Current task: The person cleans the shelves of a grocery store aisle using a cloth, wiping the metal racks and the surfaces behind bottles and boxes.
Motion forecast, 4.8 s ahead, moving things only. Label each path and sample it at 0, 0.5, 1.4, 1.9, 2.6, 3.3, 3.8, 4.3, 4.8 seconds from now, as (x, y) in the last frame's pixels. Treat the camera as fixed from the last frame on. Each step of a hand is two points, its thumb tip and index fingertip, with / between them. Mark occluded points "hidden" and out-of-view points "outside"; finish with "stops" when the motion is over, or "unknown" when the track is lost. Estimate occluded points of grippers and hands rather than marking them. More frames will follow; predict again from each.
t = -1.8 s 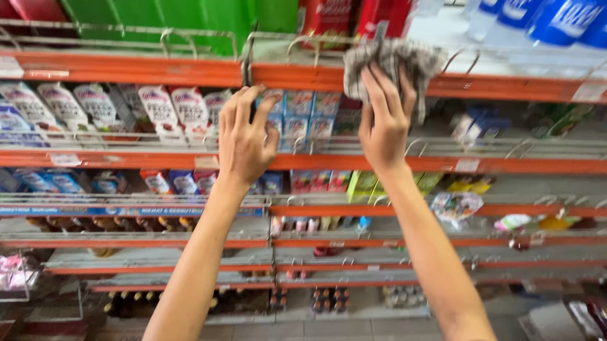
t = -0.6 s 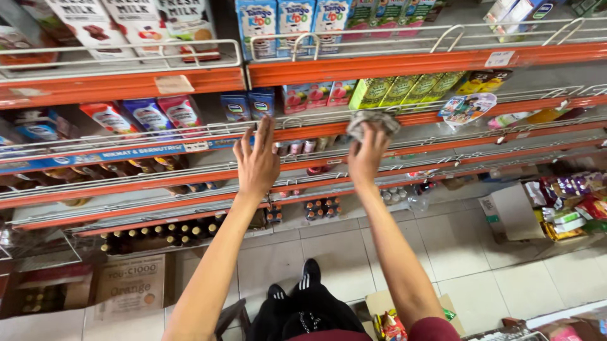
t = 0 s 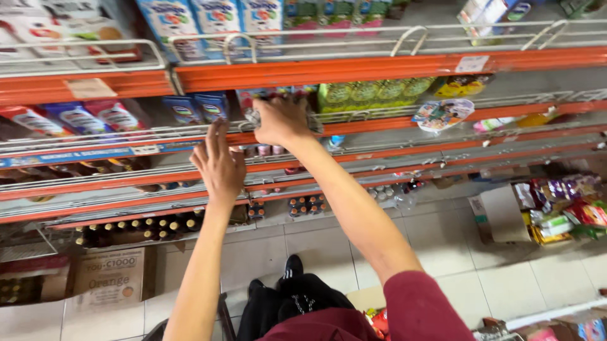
grey checked cloth: (283, 114) (275, 109) (359, 155) (266, 174) (291, 172) (385, 164) (348, 164) (398, 154) (445, 150)
left hand: (233, 153)/(224, 123) (232, 149)/(219, 120) (219, 178)/(220, 149) (234, 193)/(234, 163) (237, 196)/(240, 169) (328, 183)/(327, 153) (328, 183)/(327, 151) (334, 187)/(328, 151) (341, 183)/(322, 154)
right hand: (267, 132)/(259, 109) (272, 136)/(262, 124) (345, 166)/(352, 156) (259, 178)/(280, 172) (285, 171)/(305, 168) (383, 161)/(402, 158) (339, 166)/(361, 157) (384, 156)/(407, 144) (439, 148)/(460, 141)

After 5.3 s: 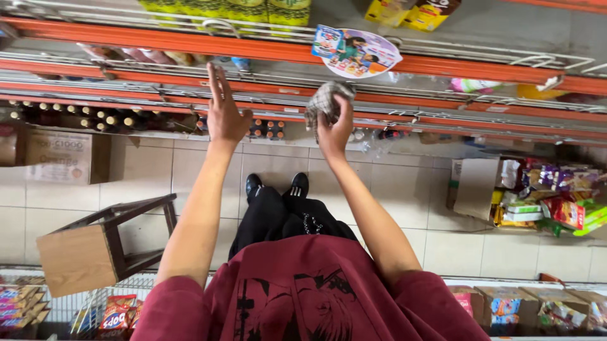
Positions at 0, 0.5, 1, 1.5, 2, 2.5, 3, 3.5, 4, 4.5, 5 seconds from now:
grey checked cloth: (327, 99) (287, 69) (344, 71) hidden hidden hidden (345, 70) (338, 68) (332, 67) (326, 65) (376, 102)
left hand: (247, 111)/(216, 66) (240, 115)/(218, 65) (239, 114)/(223, 65) (238, 114)/(225, 66) (241, 114)/(224, 65) (235, 112)/(219, 63) (231, 116)/(221, 65) (228, 118)/(220, 67) (242, 116)/(228, 65) (241, 116)/(218, 68) (237, 114)/(216, 65)
right hand: (323, 111)/(340, 95) (268, 76)/(274, 70) (334, 61)/(338, 66) (304, 50)/(312, 55) (315, 59)/(330, 54) (313, 60)/(329, 53) (320, 62)/(351, 54) (295, 70)/(323, 58) (287, 64)/(299, 45) (316, 58)/(334, 44) (369, 109)/(369, 100)

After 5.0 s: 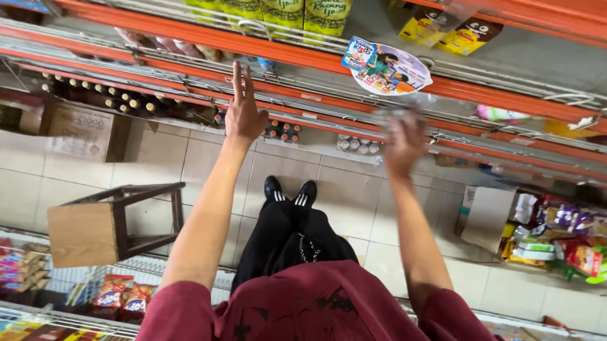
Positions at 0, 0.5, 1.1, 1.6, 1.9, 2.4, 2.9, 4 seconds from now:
grey checked cloth: (398, 117) (407, 119) (410, 125) (330, 102) (361, 106) (263, 87) (187, 78) (173, 78)
left hand: (259, 114)/(244, 65) (265, 109)/(249, 61) (264, 110)/(245, 63) (248, 108)/(243, 59) (189, 102)/(184, 57) (134, 88)/(119, 42) (129, 84)/(115, 39) (26, 65)/(3, 23)
right hand: (391, 124)/(392, 115) (392, 121)/(409, 116) (418, 124)/(437, 123) (338, 100)/(349, 103) (361, 100)/(371, 106) (266, 83)/(273, 86) (194, 71)/(212, 77) (175, 68)/(196, 67)

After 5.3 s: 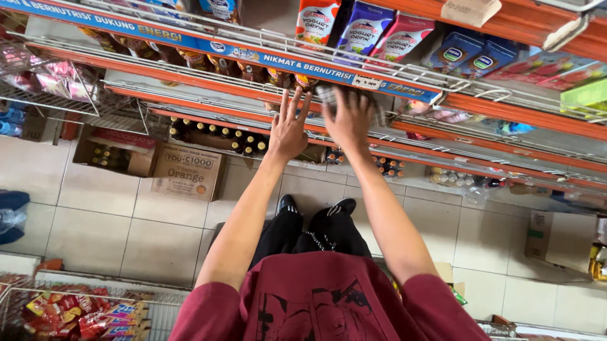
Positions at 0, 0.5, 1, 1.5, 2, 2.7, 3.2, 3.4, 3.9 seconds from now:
grey checked cloth: (349, 100) (346, 101) (348, 104) (370, 105) (368, 104) (395, 138) (400, 87) (436, 89) (433, 84)
left hand: (298, 133)/(309, 91) (297, 132)/(309, 92) (300, 134)/(313, 92) (299, 134)/(311, 92) (301, 133)/(312, 92) (301, 132)/(307, 92) (312, 76)/(305, 34) (301, 76)/(301, 38) (303, 73)/(302, 34)
right hand: (329, 101)/(341, 84) (319, 95)/(333, 87) (326, 113)/(330, 93) (349, 117)/(350, 90) (347, 119)/(353, 90) (389, 153)/(404, 126) (358, 104)/(384, 82) (402, 107)/(422, 86) (402, 99)/(424, 81)

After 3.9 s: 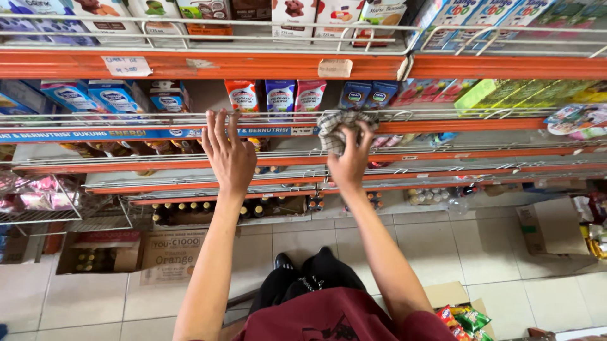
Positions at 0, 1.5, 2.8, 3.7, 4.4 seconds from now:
grey checked cloth: (345, 128) (421, 188) (401, 103) (338, 99) (338, 99)
small dark blue milk carton: (355, 95) hidden (349, 142) (395, 145) outside
small dark blue milk carton: (381, 94) (359, 93) (366, 147) (412, 155) outside
left hand: (243, 141)/(234, 112) (357, 102)/(356, 71) (344, 153)/(358, 133) (405, 161)/(412, 140) outside
right hand: (331, 144)/(340, 127) (409, 208)/(420, 188) (393, 120)/(409, 103) (410, 174)/(429, 146) outside

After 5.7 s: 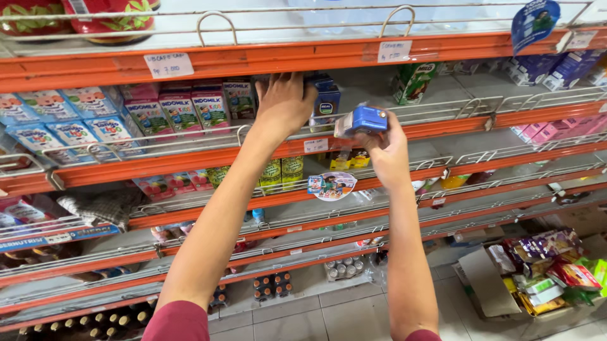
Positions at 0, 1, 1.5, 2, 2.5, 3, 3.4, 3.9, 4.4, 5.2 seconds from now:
small dark blue milk carton: hidden hidden hidden hidden hidden hidden (295, 93) (340, 110) (345, 103) (338, 98)
small dark blue milk carton: (363, 122) (350, 100) (338, 96) (323, 102) (326, 107) (327, 107) (326, 100) (323, 93) (319, 99) hidden
left hand: (313, 90)/(301, 67) (321, 112)/(315, 74) (317, 113)/(311, 66) (297, 107)/(284, 84) (303, 115)/(279, 90) (304, 105)/(275, 84) (303, 109)/(276, 74) (337, 139)/(330, 116) (322, 118)/(323, 85) (317, 112)/(323, 79)
right hand: (356, 135)/(369, 110) (345, 115)/(355, 88) (338, 112)/(346, 82) (331, 114)/(329, 84) (331, 117)/(330, 89) (328, 116)/(325, 89) (332, 108)/(328, 80) (342, 121)/(345, 98) (353, 113)/(347, 84) (344, 106)/(341, 74)

